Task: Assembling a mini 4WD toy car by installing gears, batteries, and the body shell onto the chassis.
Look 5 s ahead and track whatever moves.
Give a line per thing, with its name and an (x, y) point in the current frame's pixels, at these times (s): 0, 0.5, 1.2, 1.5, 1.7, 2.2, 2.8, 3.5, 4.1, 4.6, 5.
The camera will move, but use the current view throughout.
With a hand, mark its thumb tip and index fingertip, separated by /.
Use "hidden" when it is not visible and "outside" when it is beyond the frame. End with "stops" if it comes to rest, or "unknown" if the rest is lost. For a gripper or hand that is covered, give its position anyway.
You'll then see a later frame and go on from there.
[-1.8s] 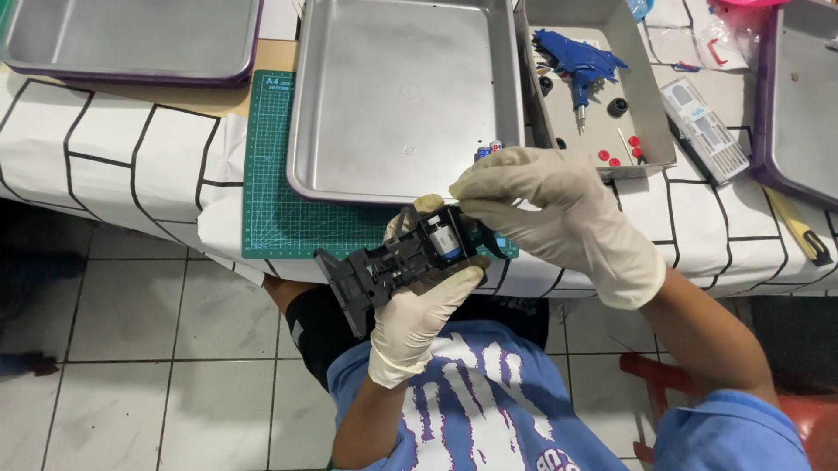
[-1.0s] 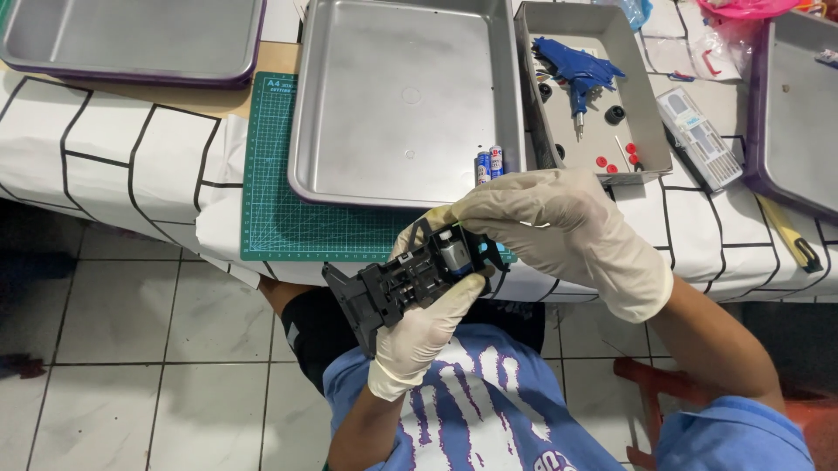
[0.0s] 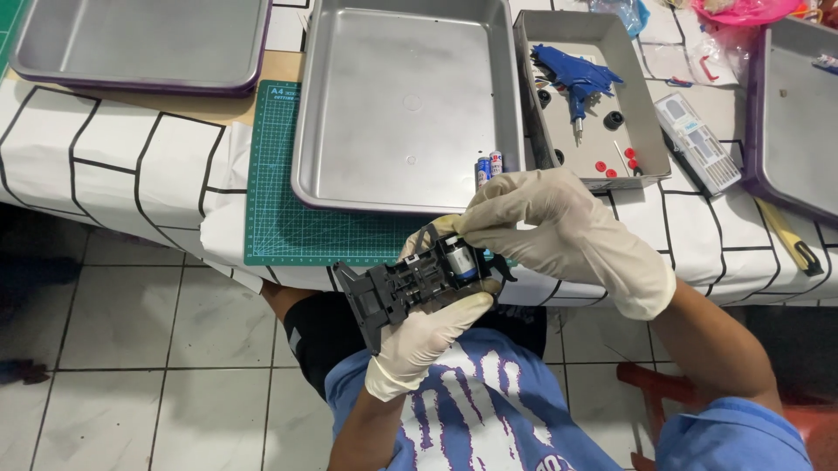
black toy car chassis: (419, 279) (419, 282) (422, 289) (419, 275) (397, 270) (415, 284) (491, 279) (480, 284) (465, 296) (461, 303) (461, 304)
black wheel on a metal axle: hidden hidden hidden hidden (471, 276) (485, 263) (537, 242) (529, 253) (526, 262) (522, 270) (524, 271)
left hand: (469, 294)/(461, 250) (483, 299)/(453, 228) (447, 276)/(451, 231) (458, 312)/(479, 291) (452, 287)/(435, 237) (484, 286)/(444, 255) (523, 316)/(479, 216) (460, 261)/(452, 232) (446, 257)/(439, 255) (444, 256)/(436, 264) (442, 259)/(434, 272)
right hand: (468, 242)/(455, 230) (455, 234)/(457, 231) (467, 248)/(459, 239) (469, 239)/(456, 221) (527, 251)/(526, 227) (480, 269)/(489, 247) (544, 224)/(519, 217) (527, 247)/(518, 227) (524, 271)/(526, 242) (515, 276)/(519, 254) (518, 278)/(520, 250)

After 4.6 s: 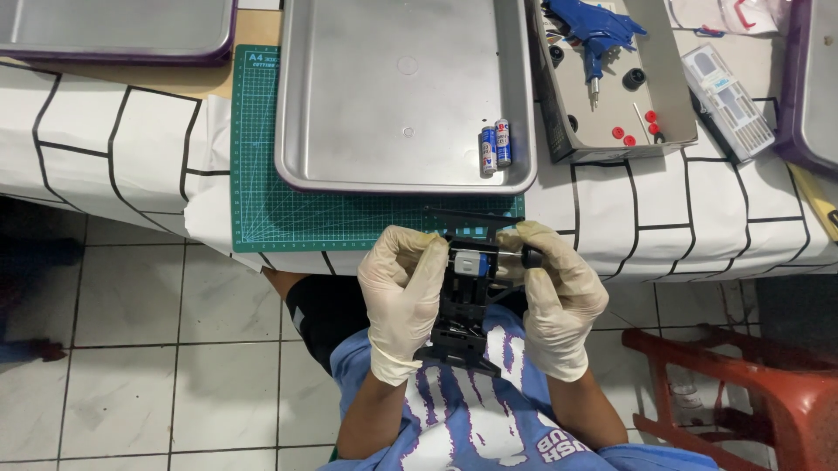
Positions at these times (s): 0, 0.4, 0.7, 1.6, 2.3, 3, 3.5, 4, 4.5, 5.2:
black toy car chassis: (465, 293) (465, 295) (460, 295) (463, 299) (454, 302) (462, 280) (459, 273) (464, 284) (464, 284) (463, 294)
black wheel on a metal axle: (532, 256) (533, 258) (525, 255) (525, 261) (515, 271) hidden hidden (516, 247) (513, 246) (514, 259)
left hand: (446, 242)/(438, 251) (444, 246)/(436, 260) (439, 248)/(431, 266) (440, 249)/(434, 271) (441, 257)/(430, 249) (436, 252)/(425, 228) (436, 253)/(426, 229) (439, 263)/(429, 237) (442, 265)/(433, 241) (444, 266)/(436, 244)
right hand: (524, 264)/(528, 239) (527, 267)/(530, 235) (521, 260)/(521, 235) (520, 265)/(517, 241) (508, 271)/(503, 255) (508, 247)/(500, 233) (503, 243)/(497, 230) (497, 241)/(509, 232) (495, 241)/(509, 228) (491, 260)/(507, 245)

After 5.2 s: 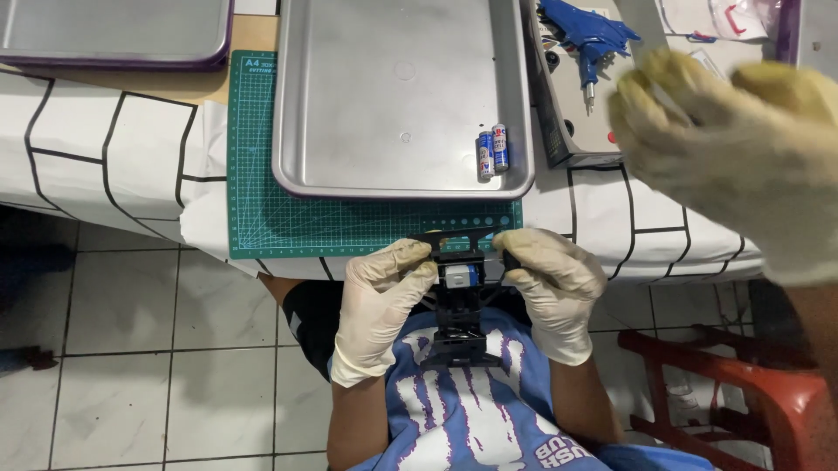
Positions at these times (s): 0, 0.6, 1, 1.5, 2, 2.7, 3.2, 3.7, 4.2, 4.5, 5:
black toy car chassis: (460, 296) (453, 295) (354, 310) (355, 310) (360, 310) (366, 308) (376, 309) (404, 321) (467, 291) stops
grey cardboard parts box: (587, 81) (587, 81) (587, 81) (587, 81) (587, 81) (632, 43) outside (661, 31) (606, 57) stops
black wheel on a metal axle: (511, 260) (498, 251) (383, 248) (389, 251) (388, 250) (395, 251) (408, 253) (447, 266) (527, 247) (521, 250) (517, 257)
black toy wheel: (628, 79) (628, 79) (628, 79) (628, 79) (628, 79) (628, 79) (652, 71) (677, 63) (633, 78) stops
left hand: (441, 268)/(433, 246) (423, 262)/(425, 243) (311, 276)/(310, 260) (317, 278)/(314, 258) (319, 279)/(314, 260) (326, 276)/(322, 260) (338, 275)/(333, 255) (370, 278)/(369, 266) (445, 247)/(450, 226) (444, 254)/(449, 236) (442, 261)/(439, 236)
right hand: (488, 261)/(504, 246) (490, 260)/(493, 228) (456, 210)/(464, 170) (438, 161)/(446, 115) (443, 197)/(459, 152) (606, 133)/(610, 130) outside (627, 124)/(640, 116) (622, 195)/(628, 159) (514, 263)/(530, 225) (508, 263)/(511, 244)

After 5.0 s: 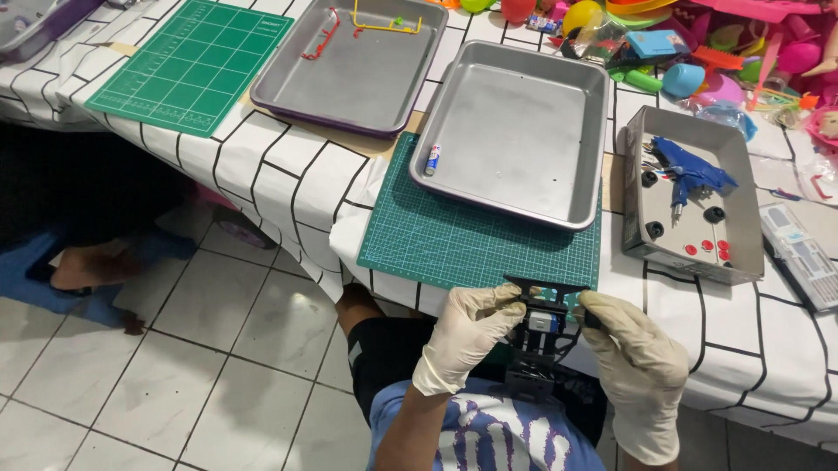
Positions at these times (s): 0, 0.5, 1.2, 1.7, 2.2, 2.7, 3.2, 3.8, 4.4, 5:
black toy car chassis: (537, 340) (538, 342) (541, 327) (542, 321) (543, 325) (538, 330) (523, 283) (546, 359) (481, 298) (477, 298)
black wheel on a metal axle: (592, 319) (580, 316) (579, 309) (580, 306) (577, 306) (568, 305) (490, 243) hidden hidden hidden
black toy wheel: (714, 215) (714, 215) (714, 215) (714, 215) (714, 215) (714, 215) (714, 215) (714, 215) (721, 209) (757, 205)
left hand: (526, 309)/(525, 290) (526, 305)/(529, 286) (534, 302)/(532, 284) (537, 302)/(533, 278) (540, 308)/(537, 285) (526, 300)/(528, 286) (465, 314)/(458, 298) (534, 372)/(541, 365) (487, 329)/(483, 297) (493, 324)/(490, 297)
right hand: (583, 323)/(589, 306) (570, 317)/(583, 294) (564, 316)/(588, 293) (564, 308)/(587, 285) (566, 305)/(585, 290) (558, 310)/(581, 286) (580, 312)/(587, 267) (679, 289)/(649, 256) (736, 232)/(716, 224) (755, 212)/(750, 198)

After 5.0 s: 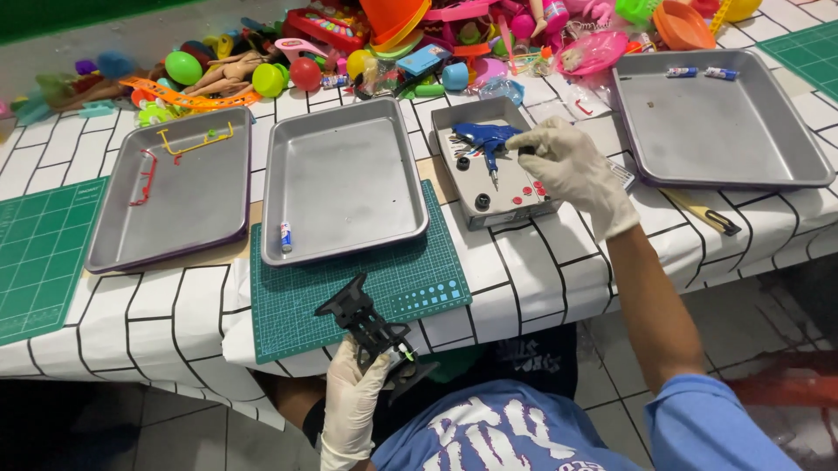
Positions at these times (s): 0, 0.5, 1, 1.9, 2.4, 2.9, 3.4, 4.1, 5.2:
black toy car chassis: (369, 332) (417, 339) (401, 336) (400, 354) (401, 354) (397, 354) (398, 355) (404, 346) (399, 355)
black toy wheel: (526, 150) (490, 304) (461, 325) (471, 349) (467, 351) (462, 355) (458, 352) (455, 345) (427, 318)
left hand: (390, 347)/(382, 325) (438, 356)/(428, 331) (427, 355)/(411, 334) (439, 377)/(395, 342) (440, 373)/(406, 350) (433, 373)/(402, 349) (433, 376)/(400, 351) (441, 368)/(434, 350) (436, 350)/(418, 319)
right hand: (517, 160)/(511, 151) (495, 309)/(480, 292) (459, 336)/(459, 315) (482, 360)/(480, 350) (474, 364)/(476, 354) (468, 368)/(469, 354) (463, 363)/(460, 344) (454, 358)/(456, 337) (434, 348)/(420, 304)

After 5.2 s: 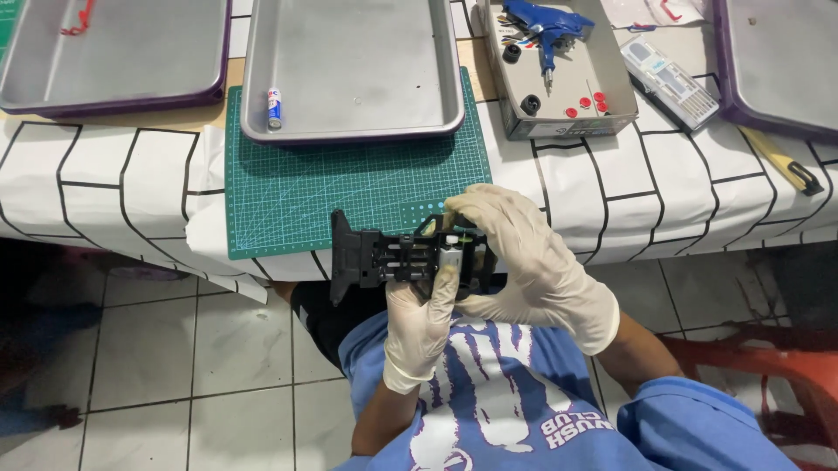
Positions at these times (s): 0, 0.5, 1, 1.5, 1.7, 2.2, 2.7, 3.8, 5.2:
black toy car chassis: (412, 259) (412, 251) (350, 54) (358, 65) (363, 62) (350, 76) stops
black toy wheel: (452, 220) (457, 217) (388, 125) (358, 102) (358, 105) hidden hidden (360, 106) (360, 106)
black toy wheel: (530, 103) (530, 103) (530, 103) (530, 103) (530, 103) (532, 95) (542, 114) (480, 198) (435, 246)
thin metal axle: (591, 94) (591, 94) hidden hidden hidden hidden hidden hidden (459, 249)
left hand: (453, 261)/(435, 222) (452, 254)/(439, 246) (363, 99)/(354, 114) (335, 72)/(299, 91) (362, 59)/(318, 47) (429, 78)/(407, 66) (417, 59)/(393, 50) (497, 212)/(487, 180) (439, 251)/(441, 224)
right hand: (451, 259)/(447, 201) (468, 313)/(454, 204) (615, 60)/(616, 59) (589, 64)/(589, 74) (555, 70)/(548, 78) (529, 113)/(531, 108) (546, 127)/(547, 130) (490, 186)/(498, 182) (466, 243)/(460, 242)

